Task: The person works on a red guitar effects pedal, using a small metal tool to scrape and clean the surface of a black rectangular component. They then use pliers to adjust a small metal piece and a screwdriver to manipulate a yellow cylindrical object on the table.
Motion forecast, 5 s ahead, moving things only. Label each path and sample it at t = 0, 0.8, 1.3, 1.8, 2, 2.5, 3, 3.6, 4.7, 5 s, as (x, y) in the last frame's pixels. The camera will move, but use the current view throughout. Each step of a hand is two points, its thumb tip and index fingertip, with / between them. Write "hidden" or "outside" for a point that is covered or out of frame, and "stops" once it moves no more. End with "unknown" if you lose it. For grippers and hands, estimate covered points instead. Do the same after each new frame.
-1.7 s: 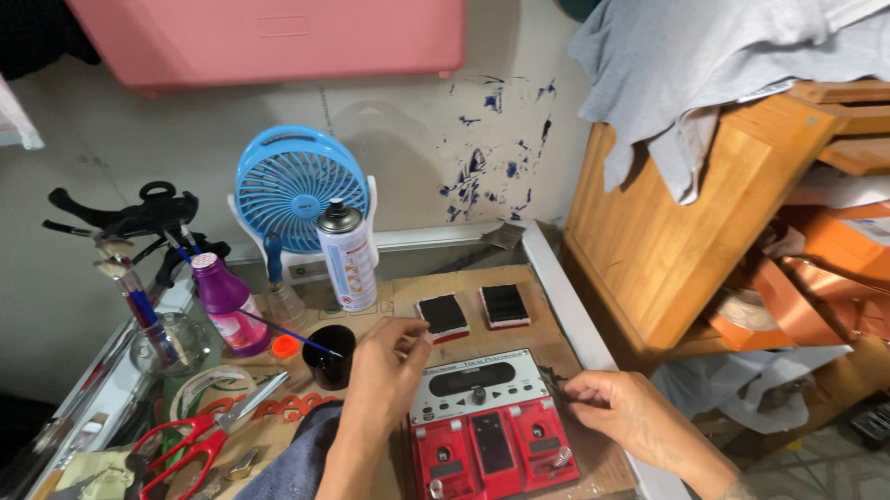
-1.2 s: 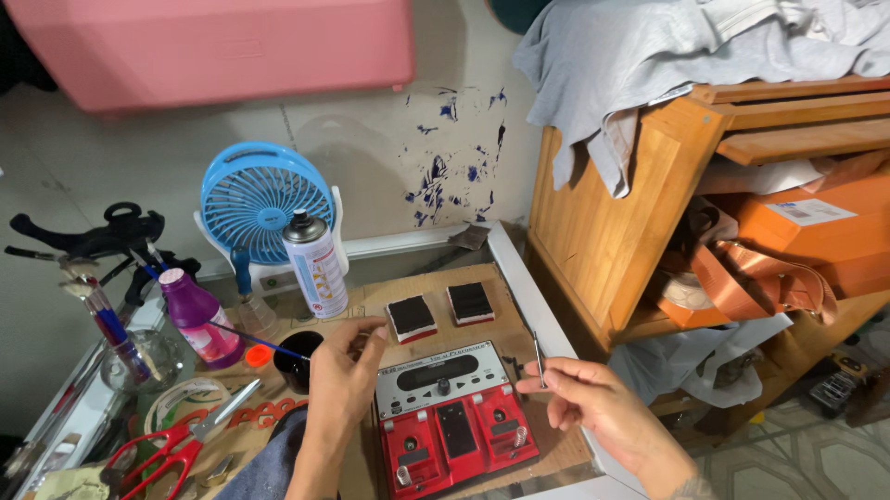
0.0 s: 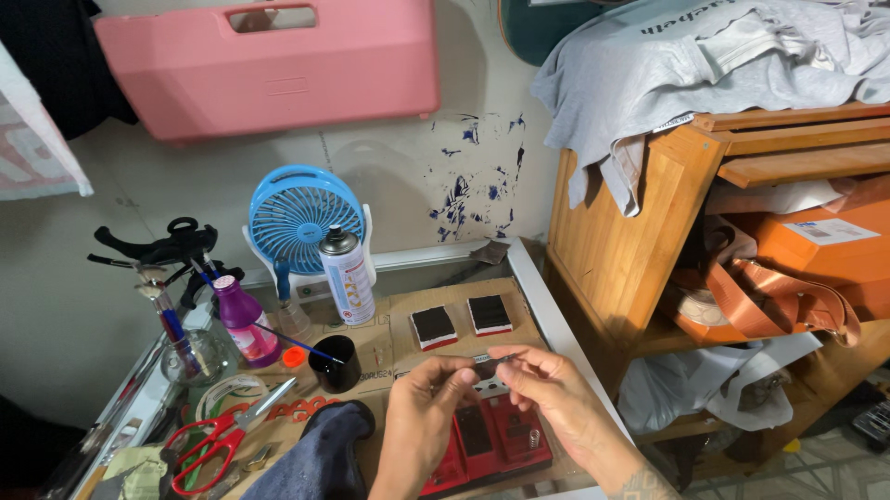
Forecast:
red pedal cover with black pad: (434, 326) (434, 326) (434, 326) (434, 326) (434, 326) (434, 326) (434, 326) (465, 318) (430, 342) (431, 342)
thin metal hinge pin: (470, 364) (415, 364) (404, 369) (398, 368) (391, 363) (393, 363) (380, 363) (371, 363) hidden hidden
thin metal hinge pin: (498, 360) (536, 381) (531, 382) (529, 386) (529, 386) (529, 386) (529, 386) (529, 386) hidden hidden
left hand: (470, 372)/(476, 366) (402, 379)/(403, 369) (391, 386)/(394, 380) (383, 385)/(393, 375) (381, 381)/(387, 372) (374, 379)/(386, 375) (361, 377)/(375, 372) (351, 379)/(366, 375) (399, 341)/(394, 326) (399, 337)/(397, 332)
right hand: (503, 370)/(489, 360) (542, 354)/(533, 355) (545, 364)/(533, 376) (545, 364)/(538, 366) (548, 355)/(540, 354) (453, 342)/(444, 310) (438, 350)/(417, 301) (472, 350)/(432, 291) (432, 382)/(423, 311) (432, 379)/(423, 311)

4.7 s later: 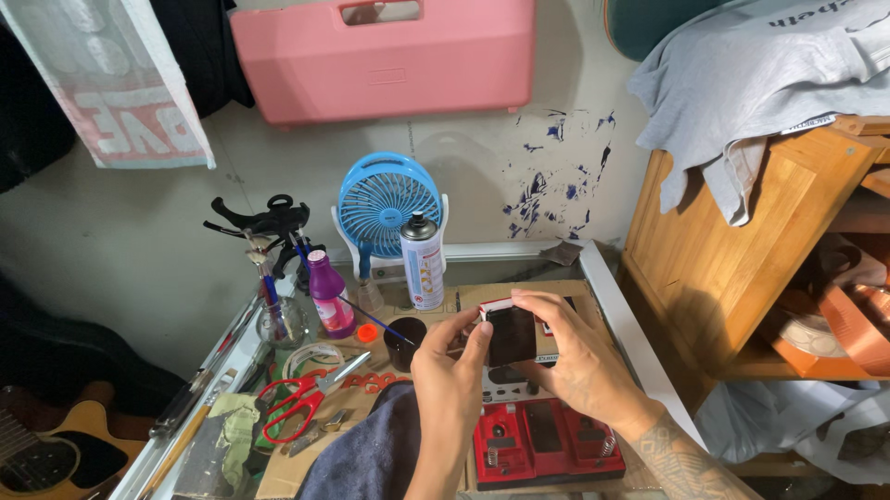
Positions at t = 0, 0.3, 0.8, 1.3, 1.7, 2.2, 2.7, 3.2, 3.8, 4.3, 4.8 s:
red pedal cover with black pad: (509, 333) (511, 333) (515, 324) (522, 336) (525, 337) (522, 333) (547, 344) (610, 397) (634, 392) (652, 424) (650, 436)
thin metal hinge pin: hidden hidden (490, 305) (465, 298) (468, 301) (476, 299) (458, 342) (443, 377) stops
left hand: (487, 326)/(481, 312) (488, 323)/(484, 318) (513, 339)/(507, 323) (492, 323)/(488, 306) (537, 342)/(491, 301) (527, 333)/(504, 301) (459, 344)/(461, 331) (450, 403)/(453, 393) (446, 407)/(447, 398) stops
right hand: (516, 371)/(517, 300) (517, 368)/(519, 299) (516, 366)/(523, 291) (515, 372)/(523, 293) (527, 371)/(527, 296) (525, 370)/(523, 288) (550, 393)/(547, 313) (617, 443)/(591, 357) (643, 439)/(623, 359) (655, 473)/(638, 392) (634, 377)/(624, 341)

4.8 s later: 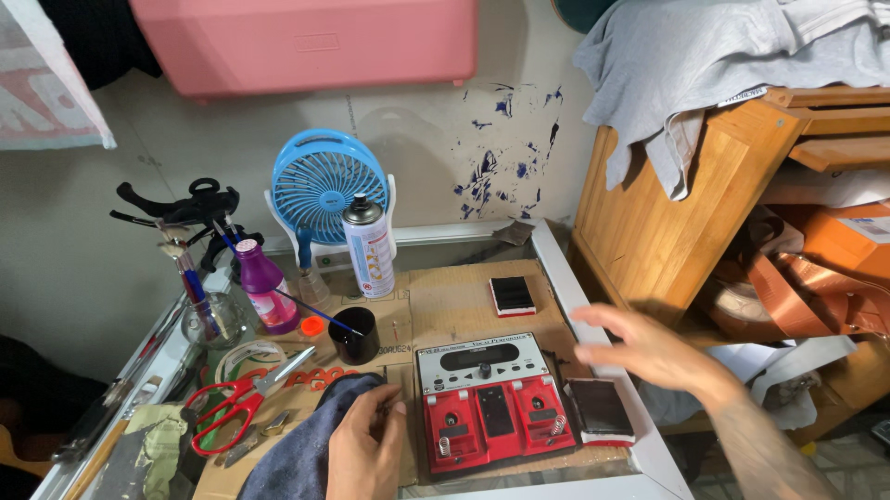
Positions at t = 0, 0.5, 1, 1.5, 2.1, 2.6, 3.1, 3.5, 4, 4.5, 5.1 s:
red pedal cover with black pad: (512, 294) (500, 288) (531, 309) (508, 371) (469, 379) (481, 357) (481, 360) (481, 362) (474, 372) (474, 361) (454, 394)
thin metal hinge pin: (385, 376) (381, 373) (383, 373) (411, 365) (424, 358) (437, 351) (446, 325) (451, 324) (444, 323) (456, 325) (452, 328)
left hand: (399, 406)/(393, 387) (397, 403)/(391, 383) (399, 406)/(393, 385) (425, 394)/(430, 375) (453, 382)/(464, 379) (472, 393)/(462, 369) (458, 371)/(458, 357) (467, 368)/(459, 353) (461, 357)/(459, 361) (464, 346)/(472, 353) (413, 368)/(437, 353)
right hand: (584, 355)/(574, 318) (491, 310)/(516, 286) (568, 320)/(527, 282) (520, 396)/(499, 308) (528, 377)/(487, 317) (483, 382)/(485, 313) (480, 390)/(489, 309) (475, 381)/(493, 314) (480, 381)/(483, 327) (474, 384)/(487, 313) (509, 356)/(487, 329)

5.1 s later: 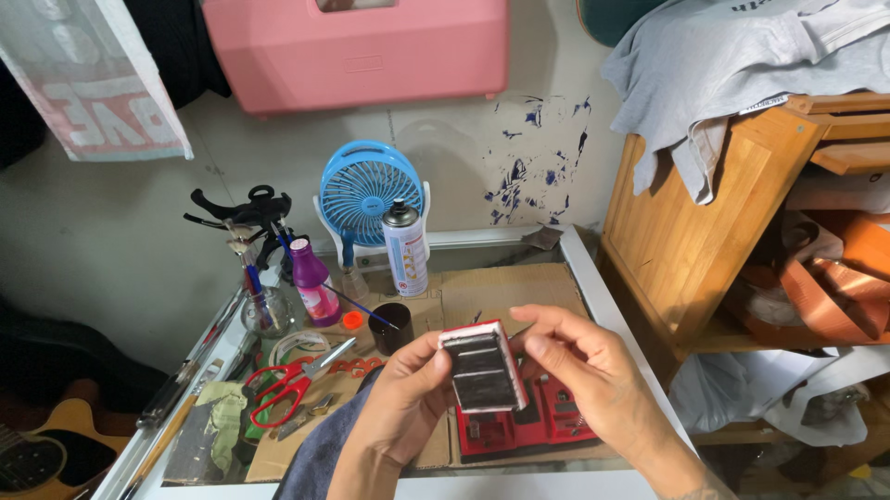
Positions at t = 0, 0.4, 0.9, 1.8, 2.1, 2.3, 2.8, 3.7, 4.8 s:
red pedal cover with black pad: (481, 368) (477, 376) (487, 352) (500, 341) (497, 349) (494, 354) (489, 387) (482, 396) (480, 396)
thin metal hinge pin: (478, 318) (474, 323) (457, 308) (414, 373) (425, 389) (432, 398) (431, 394) (429, 389) (420, 383)
left hand: (443, 352)/(465, 341) (436, 359)/(461, 346) (467, 333)/(470, 331) (407, 391)/(408, 376) (413, 405)/(418, 394) (413, 408)/(422, 396) (412, 400)/(422, 389) (409, 390)/(419, 383) (397, 388)/(408, 380)
right hand: (531, 344)/(512, 320) (513, 366)/(491, 338) (479, 419)/(493, 300) (531, 329)/(488, 344) (525, 340)/(489, 341) (519, 357)/(494, 346) (505, 421)/(478, 365) (486, 431)/(469, 374) (484, 440)/(465, 370)

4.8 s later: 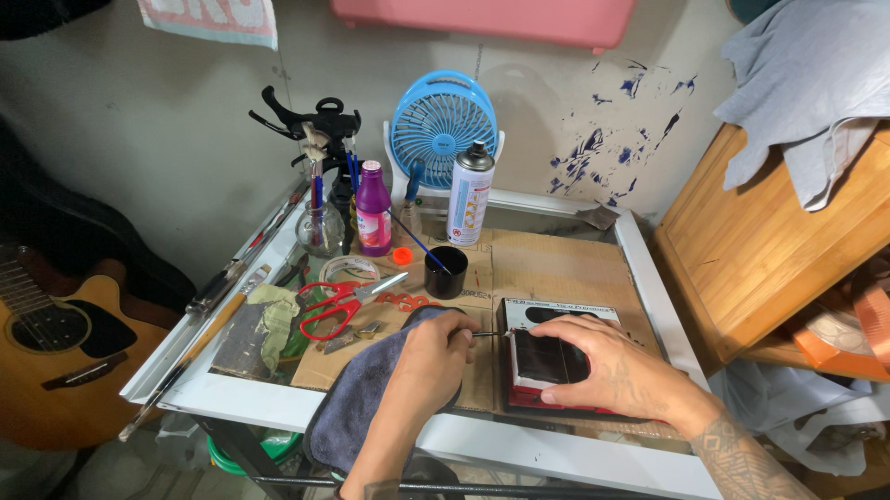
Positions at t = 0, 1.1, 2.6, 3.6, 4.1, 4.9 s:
left hand: (464, 333)/(473, 328) (502, 336)/(499, 328) (470, 323)/(477, 319) (473, 329)/(483, 324) (473, 329)/(483, 323) (493, 331)/(497, 324)
right hand: (547, 403)/(533, 331) (536, 389)/(533, 328) stops

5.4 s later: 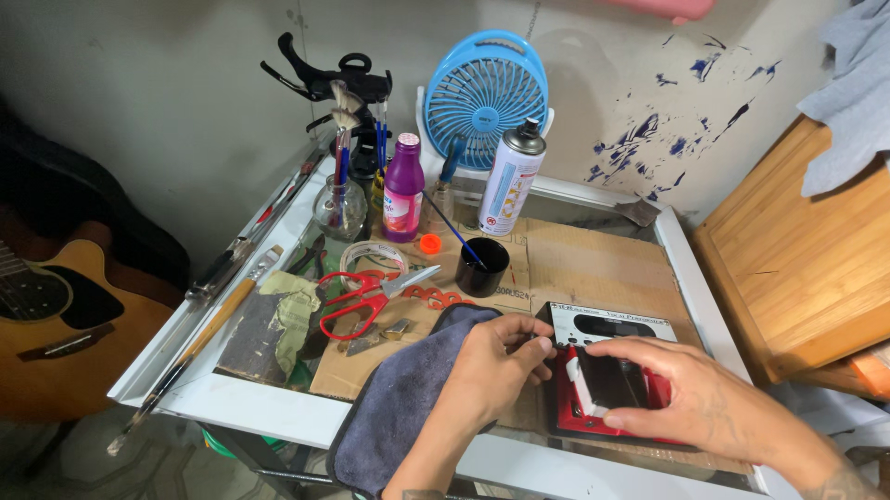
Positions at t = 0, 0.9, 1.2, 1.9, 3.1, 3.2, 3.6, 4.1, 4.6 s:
red pedal cover with black pad: (609, 382) (599, 372) (601, 375) (608, 387) (601, 356) (602, 355) (608, 378) (612, 399) (619, 407)
thin metal hinge pin: (559, 347) (544, 349) (543, 350) (544, 356) (541, 352) (541, 351) (540, 353) (541, 356) (541, 367)
left hand: (547, 344)/(549, 336) (527, 350)/(533, 343) (520, 350)/(528, 346) (522, 355)/(529, 352) (521, 344)/(528, 345) (521, 343)/(526, 347) (523, 341)/(529, 347) (523, 347)/(528, 352) (522, 363)/(528, 367)
right hand: (612, 421)/(594, 351) (608, 406)/(583, 348) (608, 414)/(583, 351) (603, 432)/(580, 355) (616, 346)/(589, 349) (616, 345)/(590, 351) (616, 384)/(596, 353) (609, 443)/(592, 370) (618, 460)/(588, 366)

